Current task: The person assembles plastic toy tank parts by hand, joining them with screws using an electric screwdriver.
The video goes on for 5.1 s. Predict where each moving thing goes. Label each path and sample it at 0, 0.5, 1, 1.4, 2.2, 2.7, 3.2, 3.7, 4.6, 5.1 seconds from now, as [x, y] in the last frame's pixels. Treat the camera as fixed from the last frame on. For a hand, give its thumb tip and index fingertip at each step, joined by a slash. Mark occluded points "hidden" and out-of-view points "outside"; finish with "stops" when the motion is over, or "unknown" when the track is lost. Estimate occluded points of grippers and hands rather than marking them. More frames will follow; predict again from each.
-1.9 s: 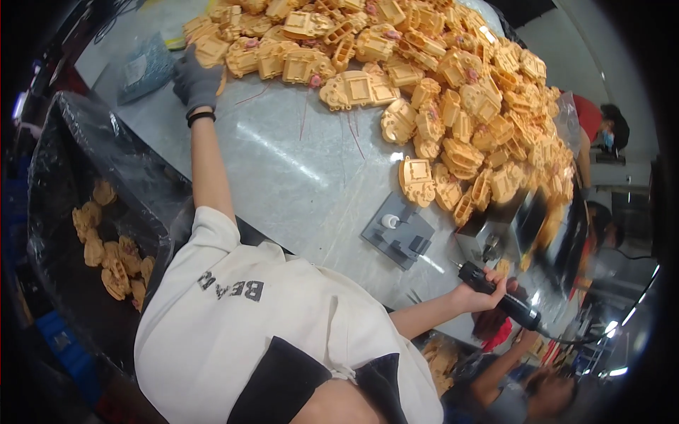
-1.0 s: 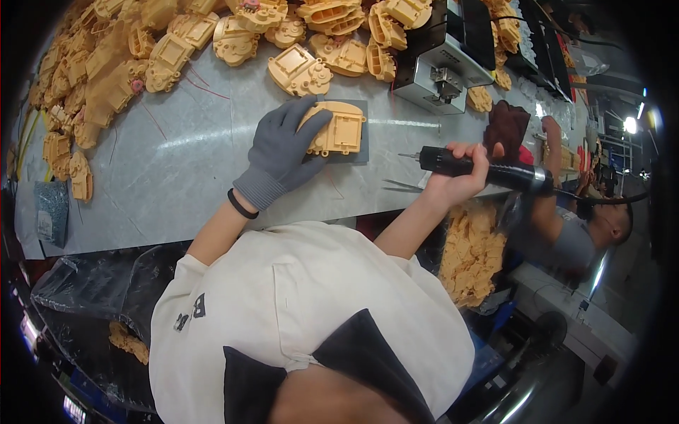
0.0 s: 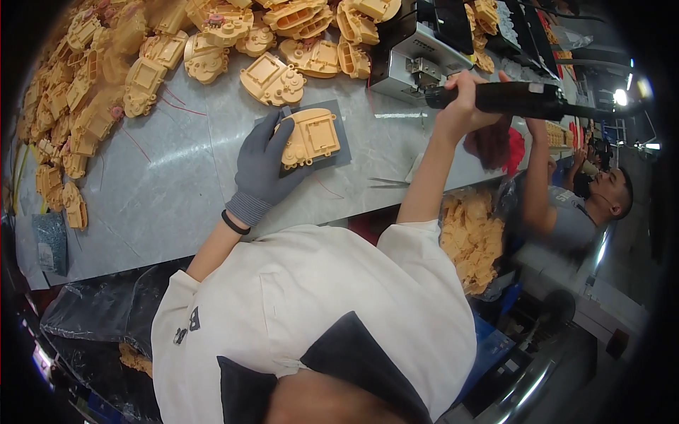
black electric screwdriver: [496, 99] [497, 97] [514, 104] [497, 81] [504, 92] [498, 105] [437, 119] [457, 160] [410, 144] [399, 136]
left hand: [307, 165]/[296, 124] [305, 166]/[289, 125] [303, 167]/[287, 123] [299, 167]/[286, 124] [301, 167]/[286, 124] [300, 166]/[284, 124] [303, 166]/[287, 124] [294, 174]/[277, 135] [290, 174]/[288, 163] [290, 174]/[290, 163]
right hand: [462, 71]/[493, 69] [462, 72]/[490, 69] [491, 75]/[517, 79] [455, 62]/[487, 65] [476, 66]/[477, 75] [464, 79]/[498, 77] [397, 112]/[426, 94] [424, 138]/[461, 116] [369, 134]/[407, 84] [350, 130]/[386, 81]

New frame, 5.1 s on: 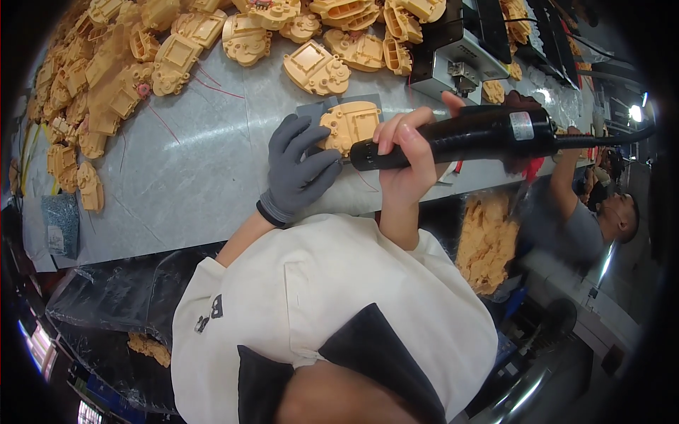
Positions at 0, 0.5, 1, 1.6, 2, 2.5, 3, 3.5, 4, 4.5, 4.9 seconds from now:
black electric screwdriver: [454, 140] [445, 149] [423, 156] [434, 142] [491, 158] [526, 108] [485, 164] [455, 151] [454, 147] [444, 142] [445, 139]
left hand: [332, 164]/[335, 153] [344, 160]/[331, 118] [338, 157]/[334, 115] [344, 157]/[334, 113] [350, 158]/[336, 115] [343, 155]/[334, 116] [344, 167]/[334, 129] [340, 169]/[337, 156] [341, 166]/[340, 155] [344, 169]/[340, 153] [346, 169]/[340, 146]
right hand: [410, 129]/[444, 86] [378, 133]/[428, 95] [343, 137]/[386, 107] [366, 130]/[417, 93] [483, 141]/[511, 118] [521, 84]/[536, 90] [487, 166]/[502, 112] [442, 151]/[458, 97] [440, 146]/[456, 93] [425, 146]/[436, 90] [429, 144]/[439, 90]

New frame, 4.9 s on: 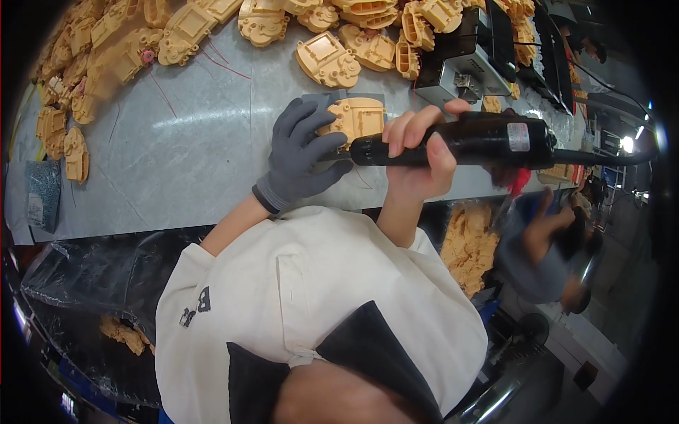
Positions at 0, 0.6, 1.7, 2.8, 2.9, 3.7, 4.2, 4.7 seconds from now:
black electric screwdriver: [454, 143] [468, 89] [451, 71] [451, 71] [448, 69] [425, 51] [425, 54] [530, 103]
left hand: [344, 163]/[343, 139] [344, 152]/[334, 105] [353, 145]/[347, 98] [357, 145]/[345, 101] [352, 144]/[344, 98] [350, 143]/[341, 96] [355, 148]/[352, 97] [347, 149]/[345, 107]
right hand: [439, 146]/[454, 97] [439, 74]/[457, 48] [424, 54]/[436, 37] [418, 51]/[434, 36] [413, 51]/[431, 35] [370, 48]/[391, 31] [364, 61]/[392, 39] [519, 82]/[535, 85]

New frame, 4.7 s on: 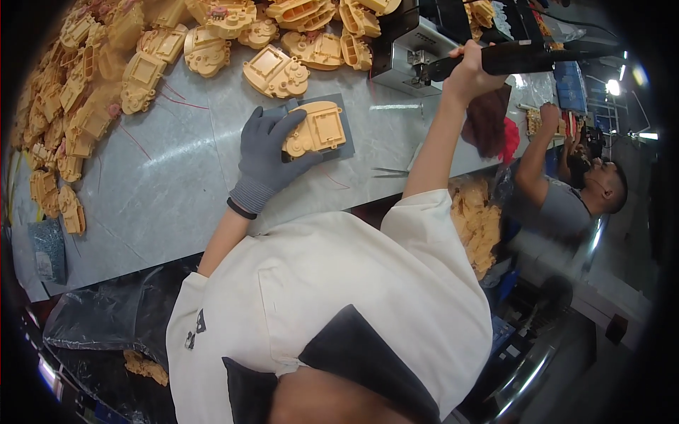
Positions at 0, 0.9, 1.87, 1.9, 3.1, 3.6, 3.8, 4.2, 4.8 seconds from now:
black electric screwdriver: [490, 61] [421, 125] [498, 157] [491, 154] [439, 133] [468, 156] [466, 158] [468, 173] [465, 168]
tan plastic toy tank part: [314, 128] [313, 131] [87, 317] [94, 367] hidden hidden hidden hidden hidden
tan plastic toy tank part: [71, 210] [71, 210] [71, 210] [71, 210] [215, 134] [268, 122] [300, 125] [320, 132] [312, 123]
left hand: [313, 154]/[300, 114] [315, 158]/[303, 114] [132, 319]/[86, 288] [105, 359]/[74, 362] [228, 155]/[197, 123] [246, 126]/[255, 80] [290, 101]/[312, 97] [334, 101]/[336, 78] [291, 151]/[312, 91]
right hand: [472, 42]/[491, 42] [364, 117]/[398, 89] [503, 143]/[509, 131] [498, 140]/[508, 122] [431, 128]/[450, 87] [468, 147]/[482, 122] [465, 148]/[479, 123] [468, 161]/[482, 141] [459, 155]/[473, 138]

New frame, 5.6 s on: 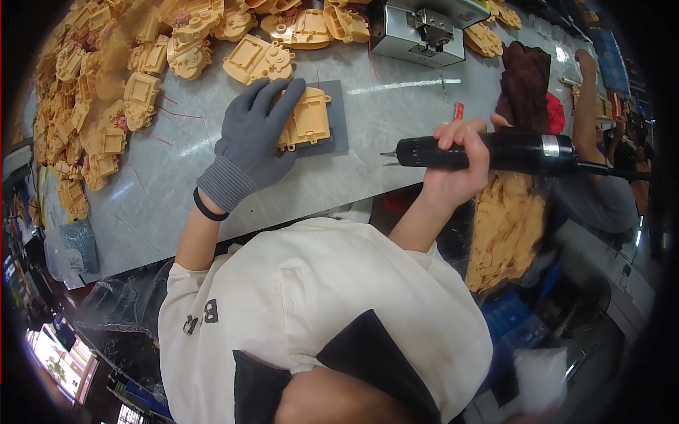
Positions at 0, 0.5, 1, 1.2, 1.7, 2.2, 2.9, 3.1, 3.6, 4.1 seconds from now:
black electric screwdriver: [486, 153] [479, 151] [380, 54] [334, 26] [363, 87] [351, 99] [313, 106] [323, 86] [337, 103] [346, 71]
left hand: [286, 144]/[300, 80] [321, 145]/[313, 77] [317, 168]/[328, 142] [307, 160]/[311, 129] [323, 161]/[317, 109] [313, 128]/[310, 86] [302, 154]/[299, 118] [302, 154]/[296, 112] [303, 169]/[296, 120] [300, 177]/[303, 145]
right hand: [474, 136]/[496, 113] [453, 127]/[486, 69] [292, 88]/[349, 32] [245, 93]/[292, 20] [246, 122]/[291, 56] [237, 126]/[282, 64] [223, 130]/[256, 66] [226, 133]/[256, 66] [236, 137]/[270, 73] [263, 109]/[289, 43]

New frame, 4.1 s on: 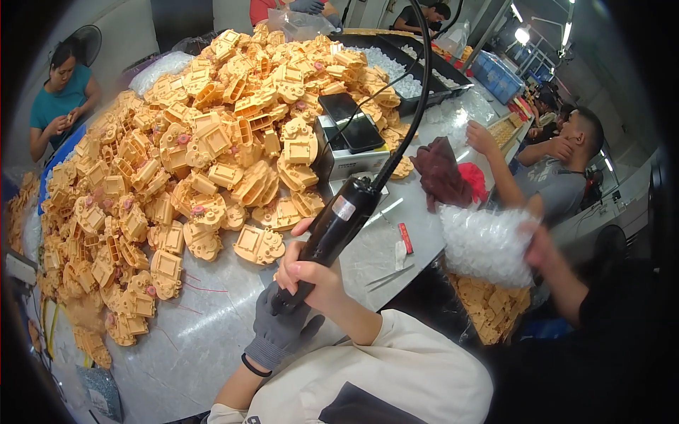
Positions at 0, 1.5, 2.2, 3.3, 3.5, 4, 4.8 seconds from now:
black electric screwdriver: [328, 240] [344, 259] [353, 256] [354, 260] [349, 254] [352, 254] [344, 257]
left hand: [315, 318]/[311, 294] [321, 317]/[310, 285] [320, 316]/[309, 284] [321, 315]/[315, 286] [323, 306]/[311, 276] [321, 309]/[310, 275] [315, 309]/[305, 279]
right hand: [294, 270]/[294, 232] [299, 281]/[313, 245] [304, 280]/[321, 243] [302, 278]/[318, 238] [298, 285]/[309, 244] [297, 280]/[313, 240] [317, 214]/[311, 185]

